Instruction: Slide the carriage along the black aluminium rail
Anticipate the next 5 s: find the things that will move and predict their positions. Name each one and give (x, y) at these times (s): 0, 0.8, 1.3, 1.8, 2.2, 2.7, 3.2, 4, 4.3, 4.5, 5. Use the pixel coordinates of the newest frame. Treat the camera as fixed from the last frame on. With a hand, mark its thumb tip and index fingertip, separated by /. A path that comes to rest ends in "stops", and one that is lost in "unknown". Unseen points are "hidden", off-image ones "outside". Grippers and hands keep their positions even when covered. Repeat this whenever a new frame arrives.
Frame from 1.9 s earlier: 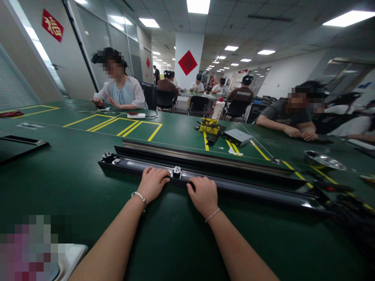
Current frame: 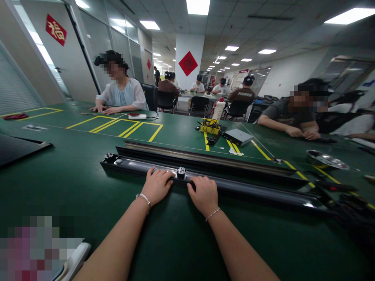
small black and silver carriage: (181, 173) (181, 172) (181, 173) (184, 173) (185, 174) (185, 174) (186, 175) (187, 175) stops
left hand: (172, 181)/(174, 178) (176, 180)/(173, 180) (176, 180)/(174, 180) (176, 179)/(176, 180) (176, 180)/(176, 180) (176, 179)/(177, 180) (179, 181)/(179, 180) (179, 181)/(180, 180) (178, 182)/(181, 181) (181, 183)/(181, 182) (182, 182)/(182, 181)

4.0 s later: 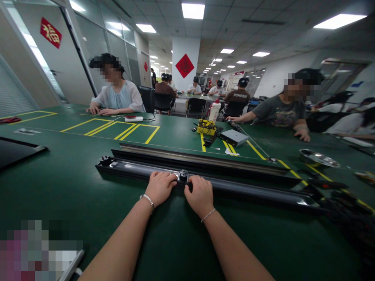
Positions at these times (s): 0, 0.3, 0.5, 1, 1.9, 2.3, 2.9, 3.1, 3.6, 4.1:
left hand: (175, 182)/(176, 181) (175, 184)/(178, 183) (177, 184)/(177, 183) (178, 184)/(178, 182) (178, 183)/(180, 182) (178, 184)/(180, 182) (182, 184)/(181, 183) (181, 183)/(180, 183) (181, 184)/(181, 184) (186, 184)/(181, 183)
right hand: (188, 186)/(189, 184) (188, 186)/(190, 184) (189, 186)/(190, 184) (189, 186)/(190, 184) (188, 186)/(189, 184) (189, 185)/(190, 183) (192, 186)/(192, 184) (194, 186)/(192, 184) (197, 185)/(193, 185) (199, 184)/(197, 184)

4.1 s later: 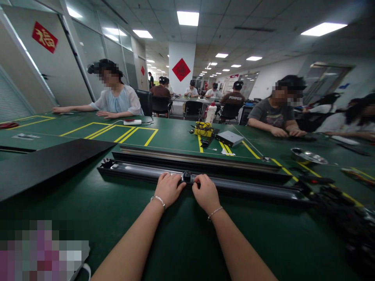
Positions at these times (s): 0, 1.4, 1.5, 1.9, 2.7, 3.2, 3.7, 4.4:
small black and silver carriage: (187, 176) (189, 177) (189, 177) (189, 177) (191, 177) (191, 177) (192, 177) (196, 178)
left hand: (185, 183)/(181, 183) (184, 183)/(182, 183) (184, 183)/(182, 184) (186, 183)/(183, 184) (186, 183)/(184, 185) (186, 183)/(184, 184) (186, 183)/(185, 183) (188, 184)/(191, 178)
right hand: (197, 183)/(196, 183) (209, 192)/(206, 184) stops

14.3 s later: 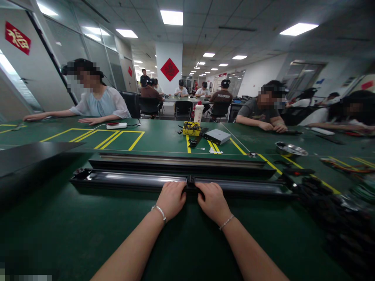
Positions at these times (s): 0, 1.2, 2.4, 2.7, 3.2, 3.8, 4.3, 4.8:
left hand: (184, 193)/(187, 187) (184, 193)/(188, 186) (185, 193)/(190, 186) (185, 193)/(190, 185) (186, 194)/(191, 185) (189, 197)/(191, 186) (191, 197)/(193, 188) (191, 195)/(194, 189)
right hand: (201, 194)/(195, 186) (203, 192)/(197, 188) (203, 192)/(199, 189) (203, 192)/(200, 189) (203, 192)/(201, 189) (204, 192)/(202, 188) (208, 197)/(201, 186) (209, 196)/(202, 186)

